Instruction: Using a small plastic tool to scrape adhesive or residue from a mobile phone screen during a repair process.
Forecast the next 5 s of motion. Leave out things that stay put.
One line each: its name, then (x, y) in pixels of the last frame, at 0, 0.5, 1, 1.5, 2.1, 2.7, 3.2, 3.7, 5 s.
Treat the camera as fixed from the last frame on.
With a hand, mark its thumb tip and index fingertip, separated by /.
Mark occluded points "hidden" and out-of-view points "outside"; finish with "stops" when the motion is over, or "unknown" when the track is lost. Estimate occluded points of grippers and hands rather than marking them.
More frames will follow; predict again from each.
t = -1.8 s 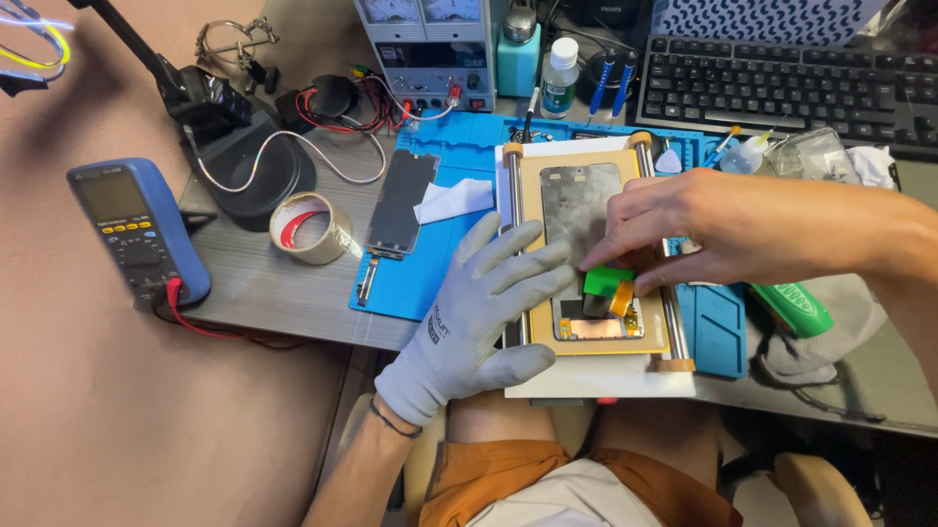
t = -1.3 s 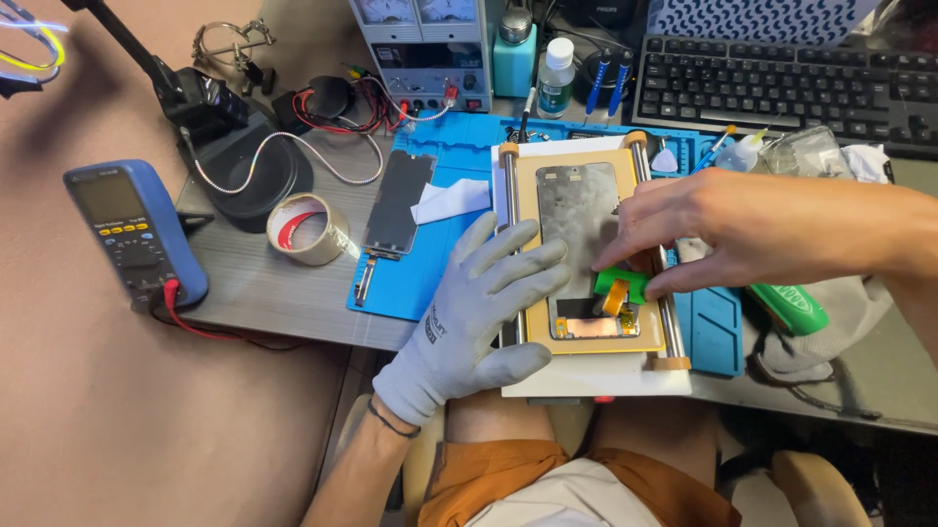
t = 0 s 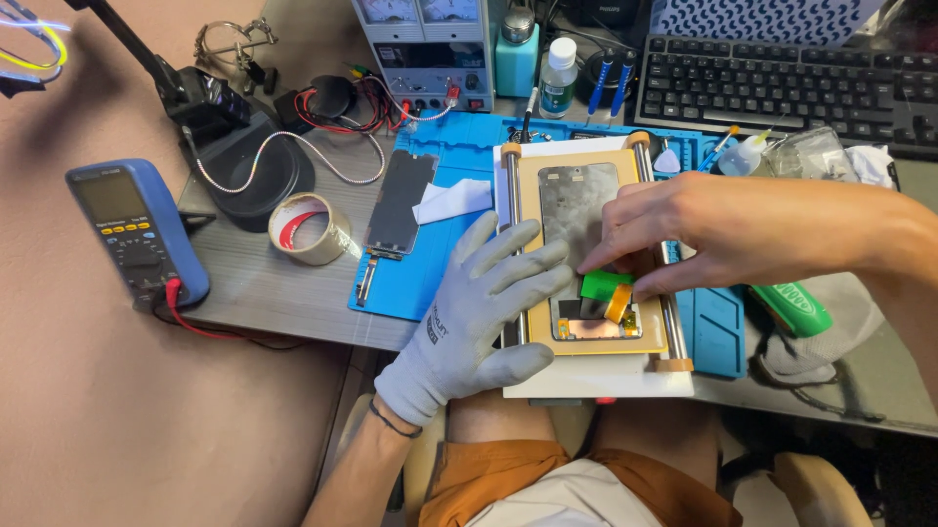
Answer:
green plastic scraper card: (605, 285) (600, 286) (596, 286) (593, 287) (589, 286) (586, 286) (585, 286) (582, 286) (573, 287)
left hand: (550, 351)/(573, 278) (550, 349)/(572, 279) (551, 349)/(564, 273) (554, 349)/(557, 250) stops
right hand: (637, 306)/(579, 281) (636, 301)/(575, 284) (631, 297)/(575, 285) (629, 296)/(575, 285) (624, 296)/(574, 287) (624, 294)/(570, 290) (623, 292)/(571, 290) (620, 292)/(563, 293) (613, 293)/(563, 295)

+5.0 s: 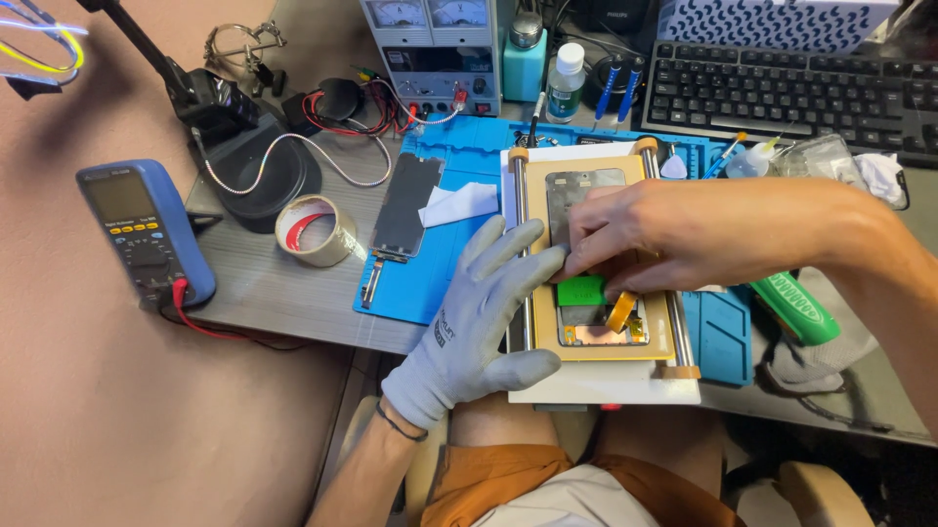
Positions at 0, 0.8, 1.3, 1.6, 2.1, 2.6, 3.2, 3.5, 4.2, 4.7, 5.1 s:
small squeeze bottle with needle tip: (749, 164) (749, 164) (749, 164) (749, 164) (749, 164) (749, 164) (759, 167) (682, 249) (675, 245) (756, 170) (747, 173)
left hand: (557, 355)/(557, 256) (556, 357)/(554, 258) (559, 357)/(553, 256) (558, 358)/(553, 257) (558, 357)/(557, 257) (557, 363)/(578, 270) (572, 410)/(576, 266) (578, 396)/(577, 264) stops
right hand: (619, 298)/(568, 299) (615, 301)/(560, 298) (613, 299)/(553, 295) (603, 301)/(545, 295) (628, 282)/(572, 287) (848, 132)/(892, 94) (737, 173)/(754, 138) (692, 239)/(661, 226) (685, 254)/(675, 224) (737, 187)/(768, 170) (718, 194)/(777, 135)

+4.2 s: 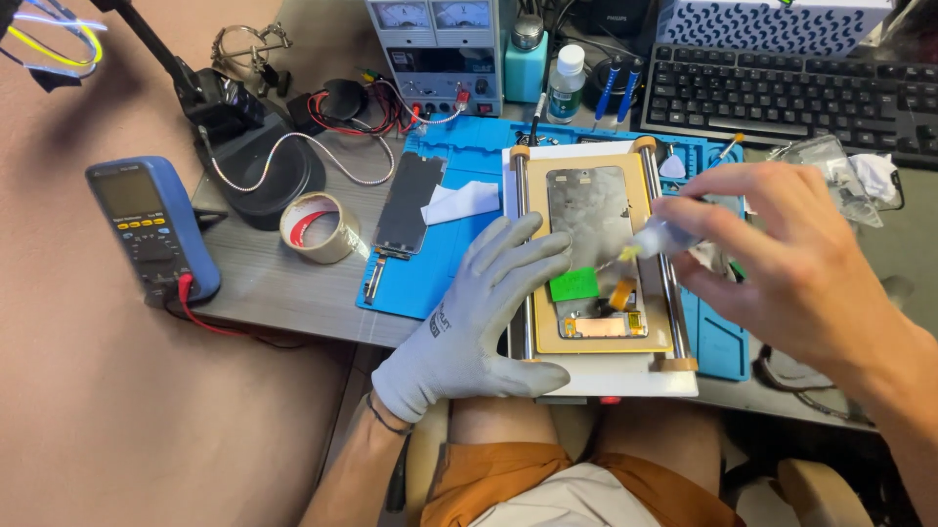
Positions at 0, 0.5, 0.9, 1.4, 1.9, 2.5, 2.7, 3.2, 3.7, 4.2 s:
small squeeze bottle with needle tip: (667, 234) (749, 167) (739, 169) stops
left hand: (573, 377)/(571, 255) (569, 377)/(570, 258) (572, 376)/(570, 259) (571, 373)/(570, 253) (573, 373)/(566, 254) (570, 372)/(559, 246) stops
right hand: (679, 245)/(668, 215) (730, 184)/(761, 168) (712, 191)/(769, 133) (619, 256)/(611, 260) (589, 290)/(577, 274) (582, 297)/(554, 279) (579, 299)/(557, 283) stops

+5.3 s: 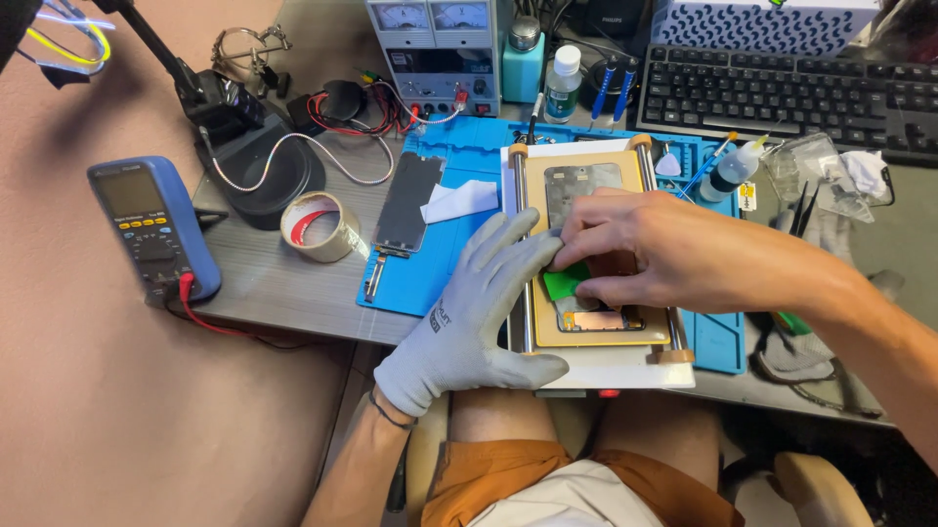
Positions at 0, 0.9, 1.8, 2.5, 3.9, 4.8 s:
green plastic scraper card: (564, 281) (570, 281) (581, 280) (591, 280) (596, 285) (592, 290)
right hand: (577, 300)/(552, 280) (581, 300)/(557, 285) (595, 289)/(568, 284) (608, 293)/(577, 288) (596, 311)/(576, 288) (594, 304)/(580, 296)

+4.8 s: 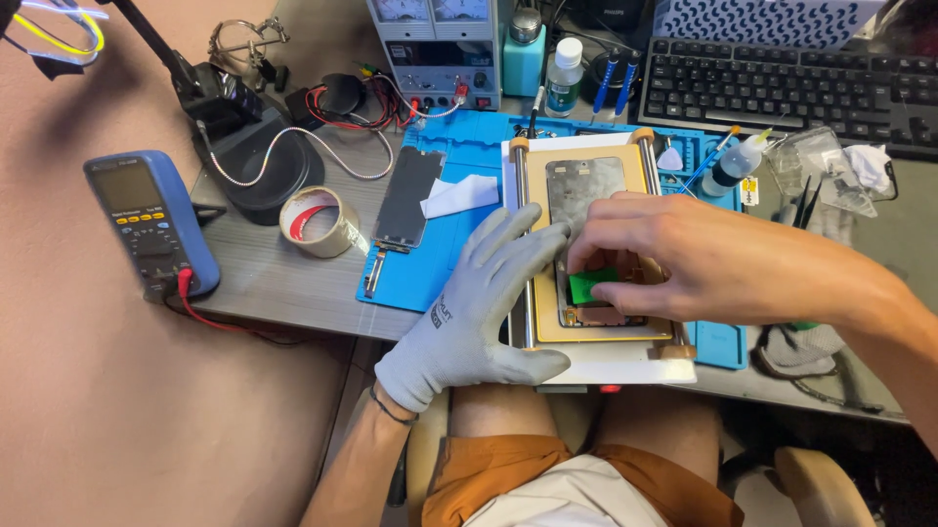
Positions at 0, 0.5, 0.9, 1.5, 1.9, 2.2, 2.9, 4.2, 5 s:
left hand: (568, 361)/(561, 237) (567, 360)/(561, 238) (566, 360)/(562, 238) (566, 361)/(564, 238) (567, 363)/(562, 239) (567, 361)/(562, 237) (568, 360)/(562, 240) (570, 359)/(577, 271) (572, 359)/(574, 270)
right hand: (594, 300)/(580, 292) (596, 303)/(586, 290) (592, 303)/(568, 281) (595, 305)/(587, 294) (593, 300)/(592, 299) (596, 295)/(597, 294) (598, 279)/(598, 292) stops

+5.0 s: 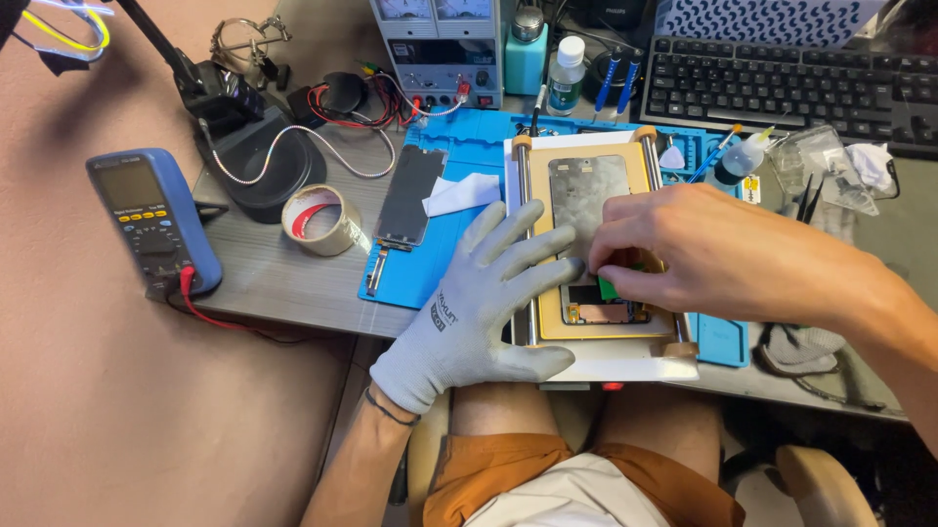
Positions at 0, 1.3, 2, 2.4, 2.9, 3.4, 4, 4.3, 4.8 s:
green plastic scraper card: (610, 287) (626, 291) (658, 271) (658, 277) (662, 276) (663, 276) (664, 279) (665, 279) (674, 284)
phone screen's orange flex cable and board: (608, 312) (608, 312) (611, 316) (616, 318) (621, 324) (622, 328) (620, 333) (618, 320) (634, 327)
left hand: (573, 356)/(576, 267) (577, 361)/(584, 272) (596, 336)/(607, 300) (601, 323)/(607, 306) (599, 327)/(610, 312) (602, 332)/(612, 318) (604, 337)/(616, 320) (602, 330)/(605, 306) (623, 342)/(632, 314)
right hand: (601, 275)/(597, 287) (630, 281)/(623, 291) (662, 286)/(652, 265) (657, 293)/(644, 272) (661, 292)/(653, 264) (663, 293)/(652, 266) (665, 294)/(654, 267) (662, 297)/(652, 269) (672, 299)/(669, 271)

